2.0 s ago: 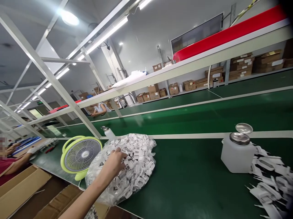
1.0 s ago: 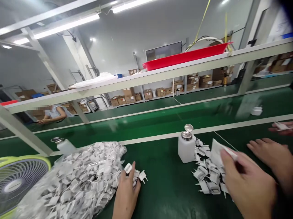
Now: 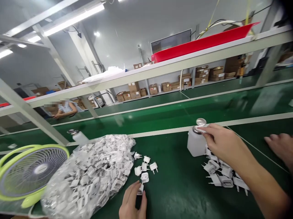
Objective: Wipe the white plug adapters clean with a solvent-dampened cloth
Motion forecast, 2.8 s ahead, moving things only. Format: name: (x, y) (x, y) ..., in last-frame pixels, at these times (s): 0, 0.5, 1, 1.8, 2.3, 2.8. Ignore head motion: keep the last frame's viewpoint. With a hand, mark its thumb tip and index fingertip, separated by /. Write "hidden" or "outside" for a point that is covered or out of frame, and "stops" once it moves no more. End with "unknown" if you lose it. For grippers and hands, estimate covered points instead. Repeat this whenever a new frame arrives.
white cleaning cloth: (201, 130) (221, 167) (202, 196) (199, 189) (198, 187) (205, 201)
white plug adapter: (140, 189) (195, 190) (193, 190) (192, 191) (193, 188) (194, 189)
left hand: (143, 191)/(146, 185) (189, 200)/(196, 179) (185, 195)/(193, 185) (183, 194)/(192, 186) (184, 194)/(196, 187) (184, 192)/(194, 185)
right hand: (205, 133)/(197, 132) (223, 157)/(213, 159) (273, 128)/(251, 125) (201, 195)/(189, 188) (203, 190)/(190, 187) (208, 214)/(191, 199)

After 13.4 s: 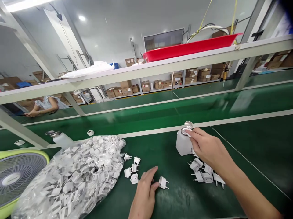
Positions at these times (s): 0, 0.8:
white cleaning cloth: (188, 131) (173, 194)
left hand: (155, 181)/(158, 168) (158, 189)/(166, 182)
right hand: (193, 136)/(185, 132) (178, 203)/(164, 189)

